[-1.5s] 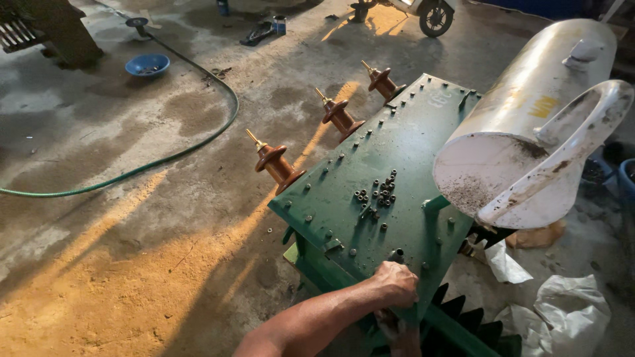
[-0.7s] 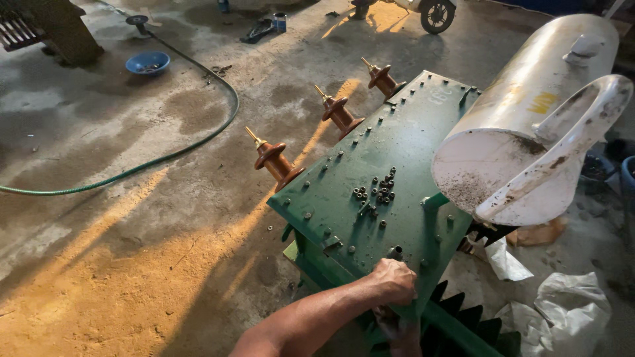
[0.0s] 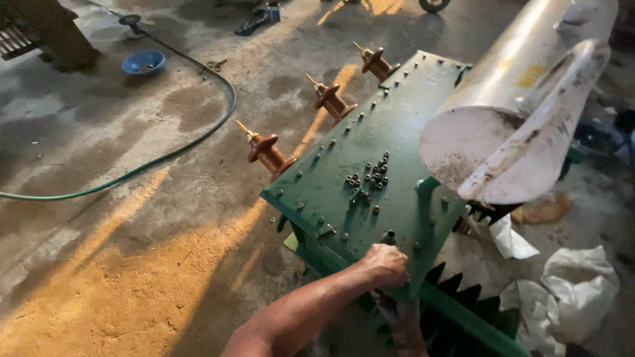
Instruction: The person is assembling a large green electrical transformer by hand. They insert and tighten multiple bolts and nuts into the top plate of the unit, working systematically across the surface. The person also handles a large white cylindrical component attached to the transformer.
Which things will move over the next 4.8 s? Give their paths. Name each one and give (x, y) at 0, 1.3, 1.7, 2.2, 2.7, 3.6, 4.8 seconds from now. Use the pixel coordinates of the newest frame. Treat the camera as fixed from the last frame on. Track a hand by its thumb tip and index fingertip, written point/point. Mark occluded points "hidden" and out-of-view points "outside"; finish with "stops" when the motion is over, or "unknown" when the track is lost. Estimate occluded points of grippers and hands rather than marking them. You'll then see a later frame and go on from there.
left hand: (407, 282)/(396, 273) (429, 319)/(427, 347) (461, 260)/(457, 250) (456, 248)/(450, 241) (447, 243)/(441, 237) (445, 249)/(438, 247) (445, 246)/(436, 247)
right hand: (400, 281)/(393, 275) (439, 335)/(437, 327) (449, 261)/(439, 259) (419, 252)/(415, 250) (430, 248)/(421, 245) (419, 239)/(413, 239) (418, 274)/(416, 265)

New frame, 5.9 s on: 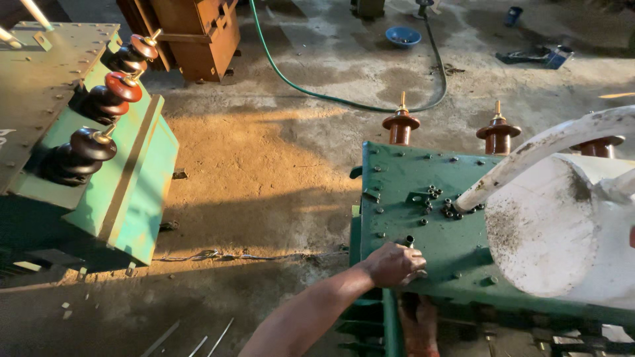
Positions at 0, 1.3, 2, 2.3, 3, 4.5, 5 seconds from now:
left hand: (423, 277)/(416, 268) (424, 277)/(415, 269) (424, 280)/(416, 271) (423, 279)/(416, 270) (420, 278)/(415, 270) (411, 315)/(417, 325) (480, 281)/(477, 274)
right hand: (406, 296)/(407, 282) (417, 282)/(412, 283) (421, 283)/(416, 279) (418, 286)/(416, 277) (424, 285)/(418, 279) (427, 321)/(421, 319) (463, 284)/(462, 273)

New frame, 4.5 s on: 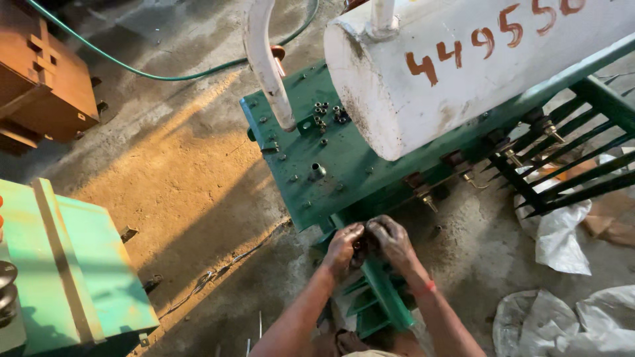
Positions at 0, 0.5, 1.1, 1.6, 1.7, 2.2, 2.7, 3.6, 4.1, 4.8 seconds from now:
left hand: (359, 229)/(369, 233) (387, 169)/(383, 164) (378, 183)/(381, 172) (380, 179)/(377, 171) (381, 177)/(376, 172) (382, 180)/(379, 173) (391, 153)/(389, 152) (395, 150)/(392, 139) (397, 160)/(396, 145) (392, 164)/(391, 148)
right hand: (373, 225)/(369, 226) (389, 175)/(384, 167) (387, 175)/(380, 168) (388, 172)/(379, 164) (387, 175)/(375, 167) (391, 175)/(388, 163) (374, 195)/(374, 183) (365, 206)/(369, 194) (365, 203)/(370, 193) (377, 194)/(375, 190)

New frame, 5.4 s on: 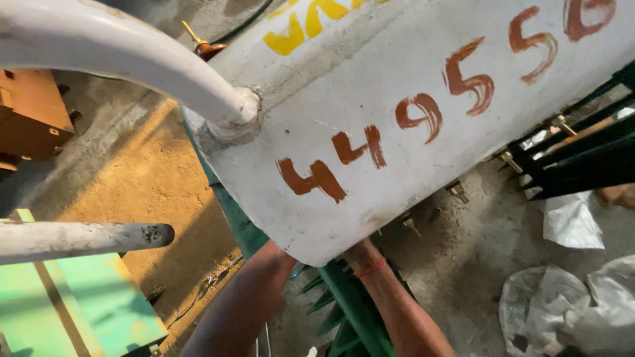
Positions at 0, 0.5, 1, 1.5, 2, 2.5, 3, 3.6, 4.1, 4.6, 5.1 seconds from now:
left hand: (349, 209)/(348, 186) (354, 204)/(351, 181) (331, 209)/(338, 212) (361, 264)/(375, 270) (378, 194)/(362, 176) (380, 195)/(376, 184) (383, 197)/(373, 194) (384, 196)/(373, 192) (385, 193)/(375, 191) (391, 190)/(372, 188) (392, 186)/(379, 178)
right hand: (342, 215)/(338, 214) (344, 214)/(339, 220) (360, 275)/(357, 278) (376, 279)/(378, 272) (386, 197)/(385, 197) (383, 194)/(383, 195) (384, 190)/(384, 184) (386, 190)/(384, 186) (386, 188)/(384, 181) (385, 214)/(376, 199) (384, 194)/(383, 185)

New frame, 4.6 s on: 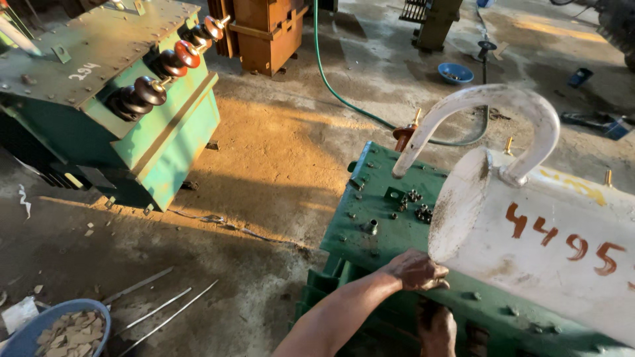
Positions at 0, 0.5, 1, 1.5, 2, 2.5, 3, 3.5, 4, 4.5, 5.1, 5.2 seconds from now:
right hand: (418, 303)/(421, 290) (433, 291)/(437, 287) (433, 292)/(438, 287) (430, 291)/(438, 285) (432, 293)/(438, 286) (432, 293)/(436, 290) (435, 294)/(438, 291) (429, 294)/(438, 286) stops

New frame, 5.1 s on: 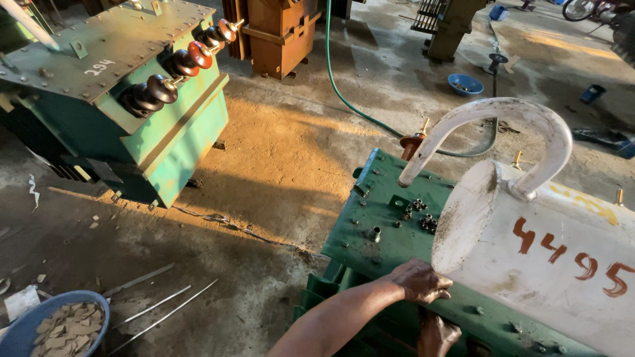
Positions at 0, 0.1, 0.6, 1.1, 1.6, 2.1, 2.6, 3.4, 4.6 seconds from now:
left hand: (450, 298)/(440, 289) (449, 297)/(441, 287) (449, 297)/(441, 287) (448, 297)/(439, 286) (450, 297)/(454, 284) (453, 292)/(463, 277) (459, 295)/(456, 273) (428, 258)/(430, 253) (417, 274)/(426, 275)
right hand: (432, 300)/(440, 295) (432, 300)/(441, 294) (433, 301)/(437, 297) (435, 304)/(437, 299) (434, 305)/(428, 309) (436, 304)/(435, 300) (434, 305)/(435, 298) (433, 310)/(425, 304) (435, 278)/(444, 269)

